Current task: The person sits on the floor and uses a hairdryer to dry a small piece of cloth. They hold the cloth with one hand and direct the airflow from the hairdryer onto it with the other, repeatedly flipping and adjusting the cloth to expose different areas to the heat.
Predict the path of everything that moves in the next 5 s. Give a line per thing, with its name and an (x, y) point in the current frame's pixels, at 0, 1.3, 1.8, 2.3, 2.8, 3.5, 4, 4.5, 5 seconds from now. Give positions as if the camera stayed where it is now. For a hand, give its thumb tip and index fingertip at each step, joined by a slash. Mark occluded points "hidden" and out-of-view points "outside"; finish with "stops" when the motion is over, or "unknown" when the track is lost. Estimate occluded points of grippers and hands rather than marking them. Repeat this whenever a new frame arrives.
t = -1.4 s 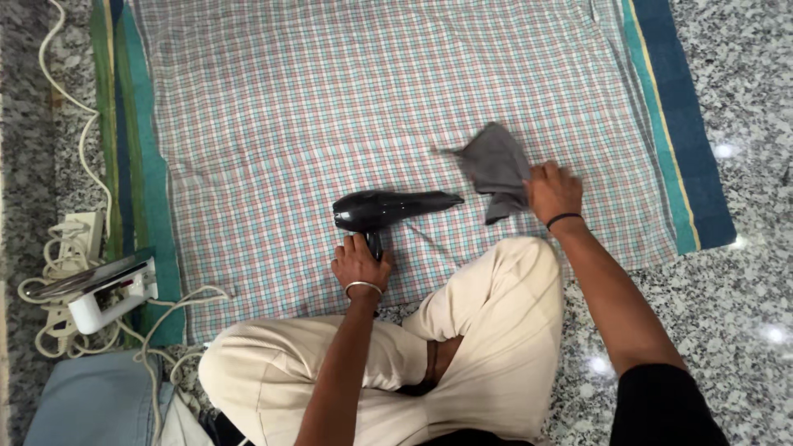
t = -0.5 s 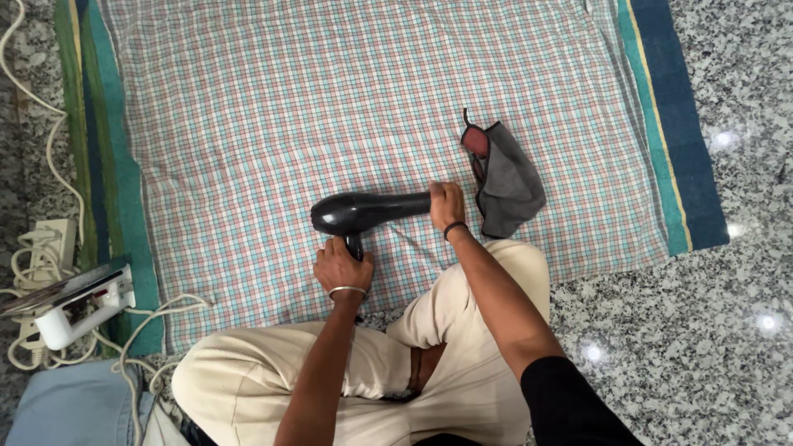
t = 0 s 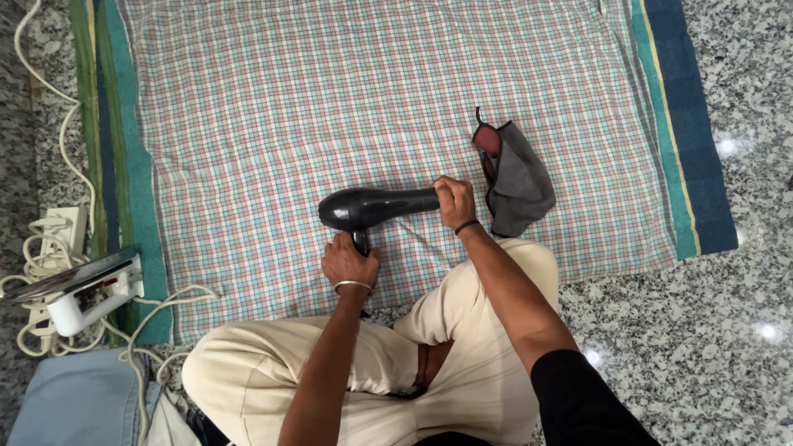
black hairdryer: (362, 208) (365, 209) (365, 210) (362, 206) (363, 210) (372, 217) (374, 213) stops
grey and maroon cloth: (515, 178) (515, 178) (515, 178) (510, 179) (508, 173) (463, 182) (436, 195) (352, 191) (426, 201)
right hand: (439, 183)/(432, 191) (440, 183)/(436, 194) (441, 177)/(446, 187) (529, 205)/(553, 210) (525, 181)/(534, 170) (422, 206)/(432, 191) (390, 190)/(392, 184) (344, 236)/(330, 216) (452, 242)/(441, 228)

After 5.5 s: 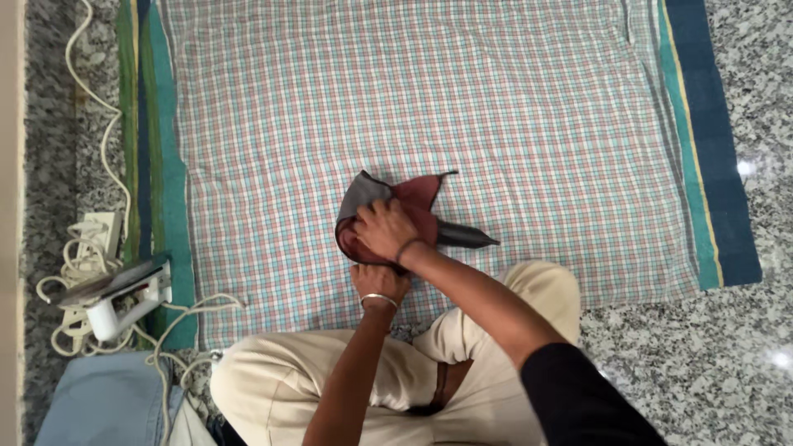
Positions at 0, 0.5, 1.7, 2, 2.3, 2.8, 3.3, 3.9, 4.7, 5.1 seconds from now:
black hairdryer: (404, 232) (404, 225) (400, 244) (409, 249) (412, 240) (396, 215) (395, 206) (427, 196) (447, 220) (402, 232)
grey and maroon cloth: (389, 213) (440, 214) (387, 270) (399, 286) (401, 267) (393, 219) (442, 222) (445, 205) (450, 263) (434, 268)
left hand: (403, 267)/(387, 256) (401, 263)/(383, 249) (386, 262)/(380, 262) (403, 269)/(392, 264) (416, 275)/(396, 255) (422, 266)/(406, 245) (409, 265)/(382, 226) (430, 271)/(410, 245) (388, 267)/(406, 250) (404, 277)/(383, 252)
right hand: (361, 232)/(361, 220) (447, 251)/(442, 217) (368, 266)/(372, 259) (400, 262)/(406, 261) (397, 249)/(408, 228) (406, 196)/(428, 198) (436, 223)/(426, 209) (435, 187)/(421, 180) (438, 254)/(426, 254) (403, 266)/(399, 255)

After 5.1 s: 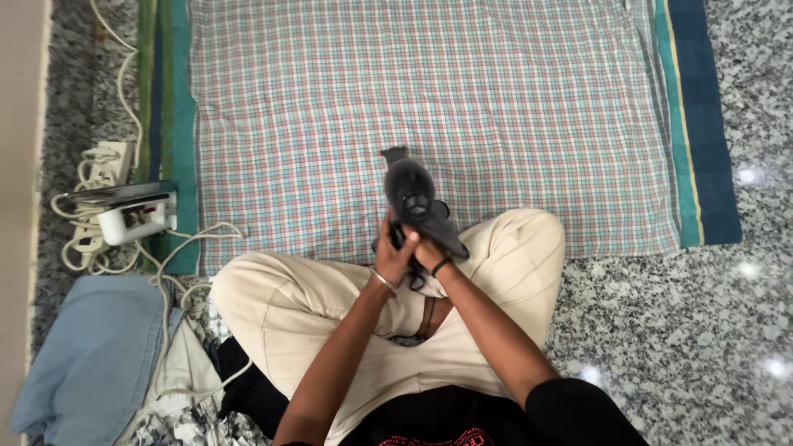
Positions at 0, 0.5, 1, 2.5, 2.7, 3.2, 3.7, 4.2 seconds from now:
black hairdryer: (410, 190) (451, 179) (481, 176) (473, 153) (503, 146) (424, 182) (413, 170) (397, 175)
grey and maroon cloth: (440, 230) (429, 222) (424, 214) (439, 212) (449, 199) (451, 227) (406, 214) (402, 222)
left hand: (410, 229)/(391, 206) (373, 217)/(382, 222) (369, 213)/(359, 215) (371, 224)/(364, 206) (415, 238)/(422, 242) (377, 202)/(385, 197) (304, 184)/(325, 175) (292, 173)/(324, 171)
right hand: (409, 226)/(406, 216) (436, 212)/(431, 213) (464, 196)/(456, 198) (456, 194)/(447, 189) (463, 189)/(456, 180) (428, 205)/(419, 198) (421, 205)/(406, 199) (408, 214)/(401, 210)

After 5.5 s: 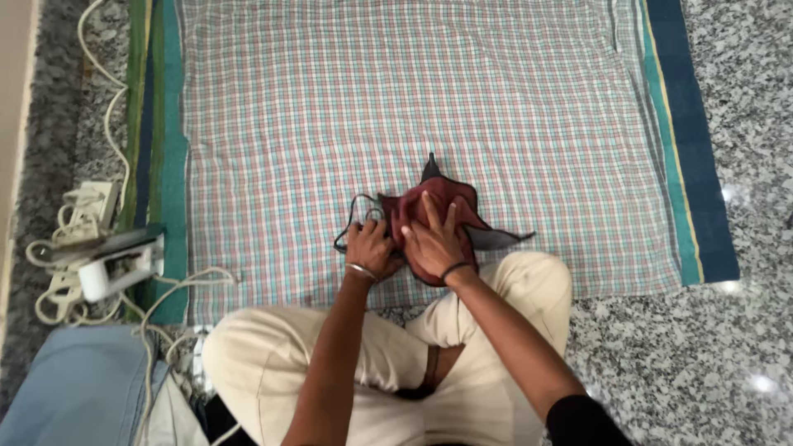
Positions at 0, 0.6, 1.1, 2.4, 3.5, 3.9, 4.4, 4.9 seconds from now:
black hairdryer: (429, 223) (427, 242) (425, 237) (394, 208) (394, 205) (385, 207) (383, 206) (397, 206)
grey and maroon cloth: (439, 217) (433, 164) (443, 199) (609, 274) (389, 177) (420, 193) (414, 188) (402, 194)
left hand: (401, 263)/(393, 240) (412, 281)/(395, 235) (411, 274)/(396, 236) (397, 241)/(397, 235) (397, 244)/(369, 232) stops
right hand: (404, 232)/(409, 223) (420, 172)/(422, 150) (408, 233)/(408, 205) (637, 254)/(579, 228) (362, 225)/(351, 197) (418, 222)/(414, 197) (395, 220)/(394, 195) (397, 220)/(397, 190)

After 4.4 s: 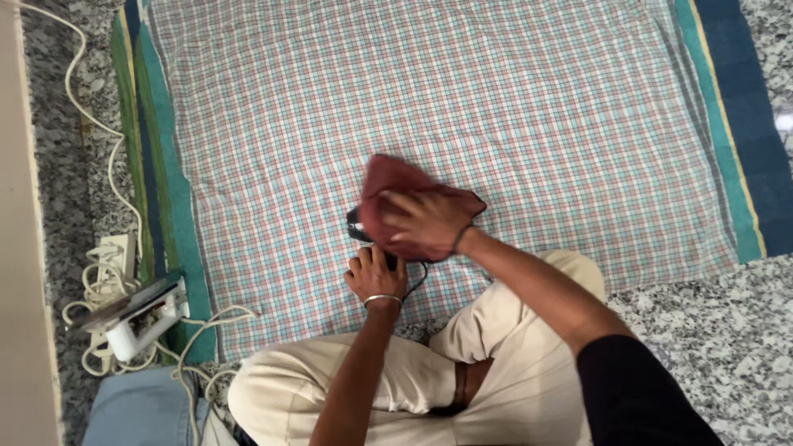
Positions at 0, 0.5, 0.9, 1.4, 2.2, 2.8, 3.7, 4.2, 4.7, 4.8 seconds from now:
grey and maroon cloth: (409, 204) (399, 211) (528, 197) (559, 200) (559, 200) (559, 200) (559, 200) (542, 192) (427, 204) (422, 209)
right hand: (396, 239)/(391, 213) (399, 237)/(394, 206) (548, 196)/(546, 188) (466, 201)/(465, 198) (471, 204)/(471, 204) (470, 208)/(470, 205) (474, 193)/(475, 191) (567, 169)/(560, 161) (427, 225)/(424, 209) (416, 230)/(412, 216)

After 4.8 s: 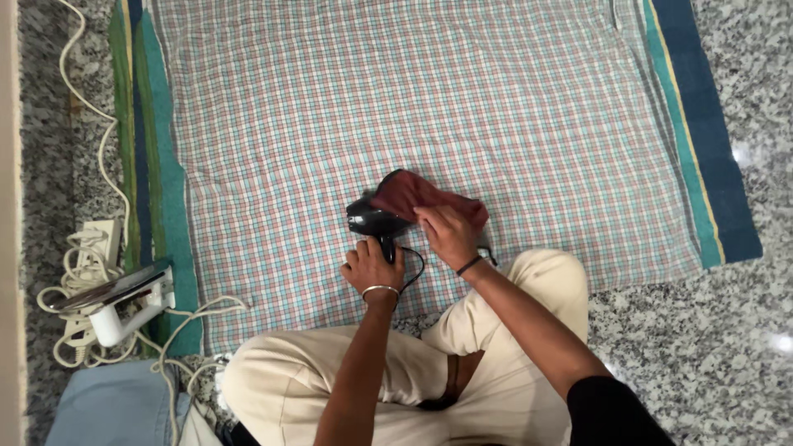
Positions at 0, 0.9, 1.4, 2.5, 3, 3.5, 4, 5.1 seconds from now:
black hairdryer: (384, 217) (385, 207) (380, 208) (373, 202) (396, 180) (393, 178) (388, 215) (410, 207)
grey and maroon cloth: (425, 202) (420, 190) (408, 191) (509, 186) (581, 263) (497, 191) (413, 201) (422, 185)
left hand: (398, 245)/(372, 237) (397, 243)/(374, 238) (395, 240)/(372, 238) (391, 231)/(371, 233) (410, 213)/(387, 213) (407, 217)/(378, 209) (408, 234)/(382, 233) (415, 229)/(388, 230)
right hand: (418, 222)/(414, 208) (413, 210)/(406, 193) (406, 204)/(403, 189) (556, 171)/(539, 162) (628, 230)/(562, 196) (555, 158)/(518, 146) (390, 221)/(377, 189) (390, 218)/(380, 194)

